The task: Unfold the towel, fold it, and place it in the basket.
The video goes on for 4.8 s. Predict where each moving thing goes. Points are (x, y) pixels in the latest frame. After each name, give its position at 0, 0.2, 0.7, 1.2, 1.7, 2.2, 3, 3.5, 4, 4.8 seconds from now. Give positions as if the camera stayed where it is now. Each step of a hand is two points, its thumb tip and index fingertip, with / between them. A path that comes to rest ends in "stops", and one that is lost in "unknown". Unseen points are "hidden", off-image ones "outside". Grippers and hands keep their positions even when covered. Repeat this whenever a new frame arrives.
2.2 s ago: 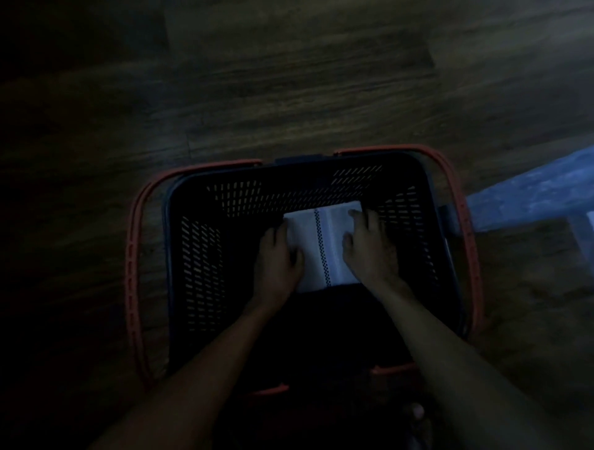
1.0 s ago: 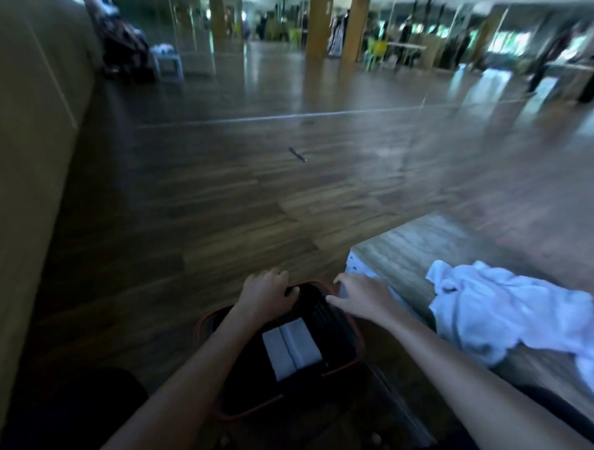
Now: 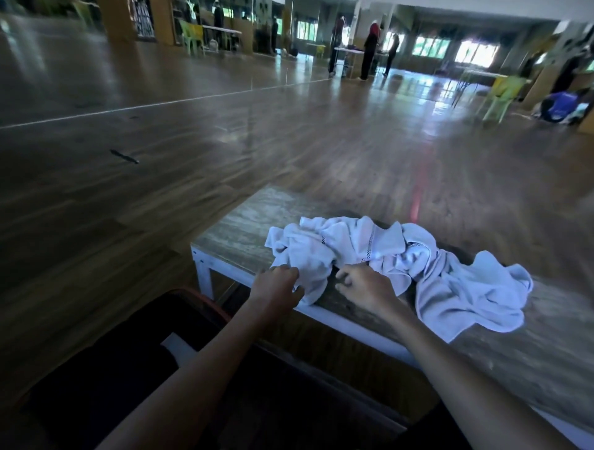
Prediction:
white towel with checkered stripe: (303, 260) (301, 260) (311, 264) (310, 266) (323, 274) (319, 277) (341, 177) (385, 192) (382, 166) (380, 181)
left hand: (302, 284)/(293, 278) (305, 292)/(296, 285) (304, 268)/(296, 266) (304, 257)/(297, 263) (309, 246)/(309, 255) (304, 246)/(302, 251) (337, 29)/(325, 29) (412, 42)/(394, 50) outside outside
right hand: (339, 283)/(339, 279) (325, 291)/(320, 283) (343, 298)/(342, 297) (331, 259)/(329, 260) (355, 261)/(351, 266) (308, 249)/(311, 248) (412, 77)/(418, 88) outside (461, 4)/(451, 19) (441, 61)/(434, 78)

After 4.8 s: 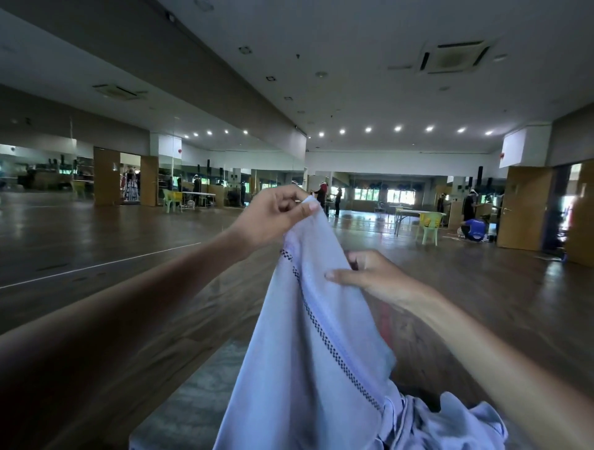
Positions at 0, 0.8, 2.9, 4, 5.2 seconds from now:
white towel with checkered stripe: (306, 357) (444, 349) outside outside outside
left hand: (322, 204)/(317, 211) (335, 196)/(333, 202) outside outside (334, 435)/(337, 435)
right hand: (324, 274)/(329, 277) (561, 207)/(550, 209) outside outside outside

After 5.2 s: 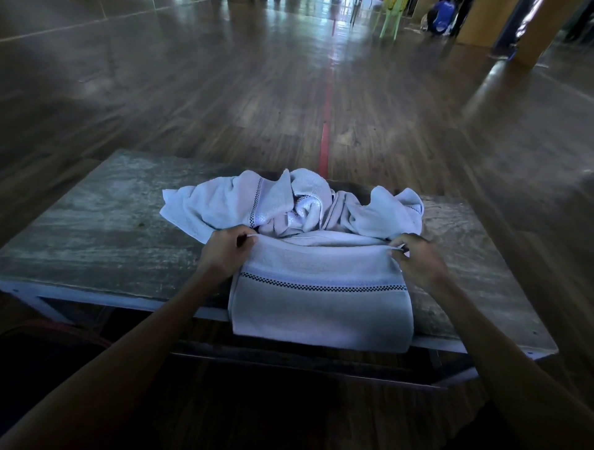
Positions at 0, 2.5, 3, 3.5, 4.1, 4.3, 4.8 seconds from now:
white towel with checkered stripe: (321, 295) (328, 256) (347, 206) (322, 304) (322, 293) (321, 294) (325, 291)
left hand: (253, 236)/(256, 235) (214, 152)/(211, 154) (223, 192)/(219, 194) (226, 300)/(226, 302) (244, 252)/(246, 253) (245, 254)/(247, 254) (239, 249)/(244, 250)

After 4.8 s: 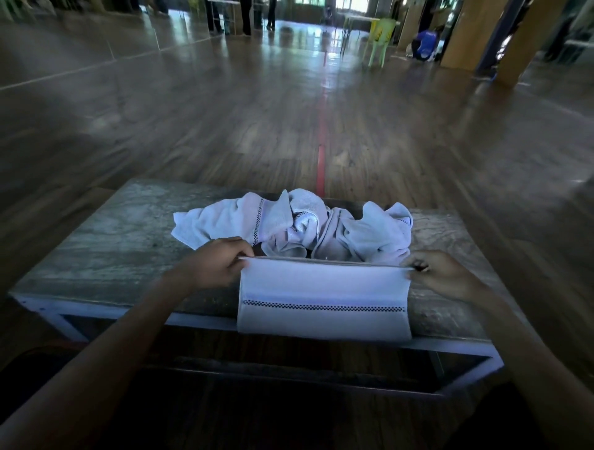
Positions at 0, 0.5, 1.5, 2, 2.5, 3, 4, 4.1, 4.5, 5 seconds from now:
white towel with checkered stripe: (325, 300) (334, 215) (323, 290) (323, 290) (323, 290) (330, 291) (343, 282) (344, 284) (344, 290) (342, 294)
left hand: (245, 261)/(249, 262) (243, 190)/(242, 190) (265, 321)/(259, 302) (291, 292)/(282, 277) (240, 315)/(222, 304) (253, 312)/(243, 317) (371, 304)/(374, 290) (386, 316)/(390, 303) (390, 330)/(389, 319) (351, 255)/(349, 257)
right hand: (405, 275)/(398, 272) (446, 214)/(438, 207) (402, 324)/(399, 312) (348, 291)/(358, 266) (371, 269)/(382, 262) (264, 259)/(257, 248) (371, 242)/(374, 245) (382, 251)/(382, 250) (382, 267)/(386, 266) (381, 271)/(396, 282)

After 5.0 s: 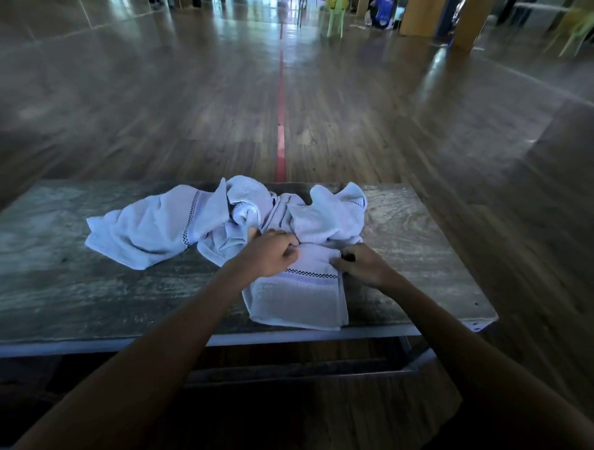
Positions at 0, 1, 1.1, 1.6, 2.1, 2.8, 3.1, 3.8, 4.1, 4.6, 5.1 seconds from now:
white towel with checkered stripe: (297, 287) (260, 273) (254, 295) (253, 315) (253, 315) (256, 314) (255, 310) (256, 311) (251, 303) stops
left hand: (296, 247)/(296, 248) (222, 226)/(221, 242) (209, 252)/(205, 274) (205, 282)/(209, 274) (202, 284)/(198, 282) (201, 275)/(205, 277) (200, 268)/(201, 274) (219, 305)/(213, 284) (213, 292)/(213, 265) (192, 340)/(196, 338) (210, 361)/(209, 358)
right hand: (331, 259)/(346, 270) (298, 246)/(297, 244) (284, 256)/(289, 256) (274, 275)/(282, 267) (270, 271)/(272, 269) (271, 272)/(267, 269) (274, 262)/(274, 265) (250, 286)/(272, 272) (237, 292)/(259, 262) (217, 301)/(236, 268) (219, 300)/(231, 263)

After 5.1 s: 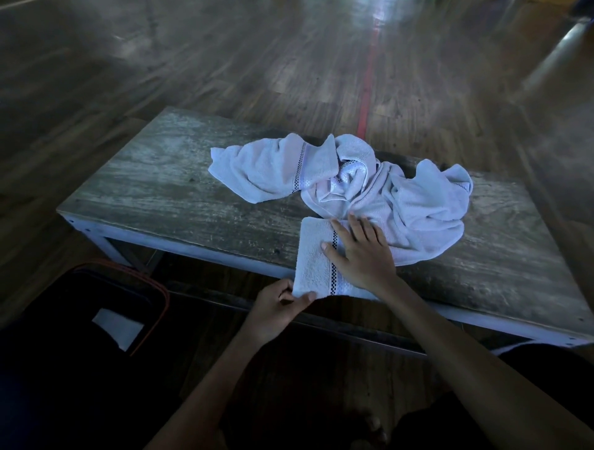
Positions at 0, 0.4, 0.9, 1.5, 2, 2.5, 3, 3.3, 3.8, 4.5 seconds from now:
white towel with checkered stripe: (336, 260) (336, 260) (336, 260) (336, 260) (336, 260) (336, 260) (339, 258) (340, 261) (339, 238) (27, 274)
left hand: (314, 294)/(311, 291) (318, 290)/(315, 288) (339, 253)/(334, 231) (366, 250)/(349, 219) (363, 246)/(347, 218) (351, 236)/(342, 211) (313, 239)/(300, 224) (313, 240)/(312, 230) (305, 221)/(297, 197) outside
right hand: (326, 246)/(335, 216) (326, 245)/(336, 217) (369, 240)/(367, 225) (375, 291)/(381, 294) (377, 297)/(375, 294) (398, 257)/(401, 263) (368, 250)/(378, 268) (360, 255)/(373, 261) (380, 220)/(391, 216) (46, 239)/(5, 226)

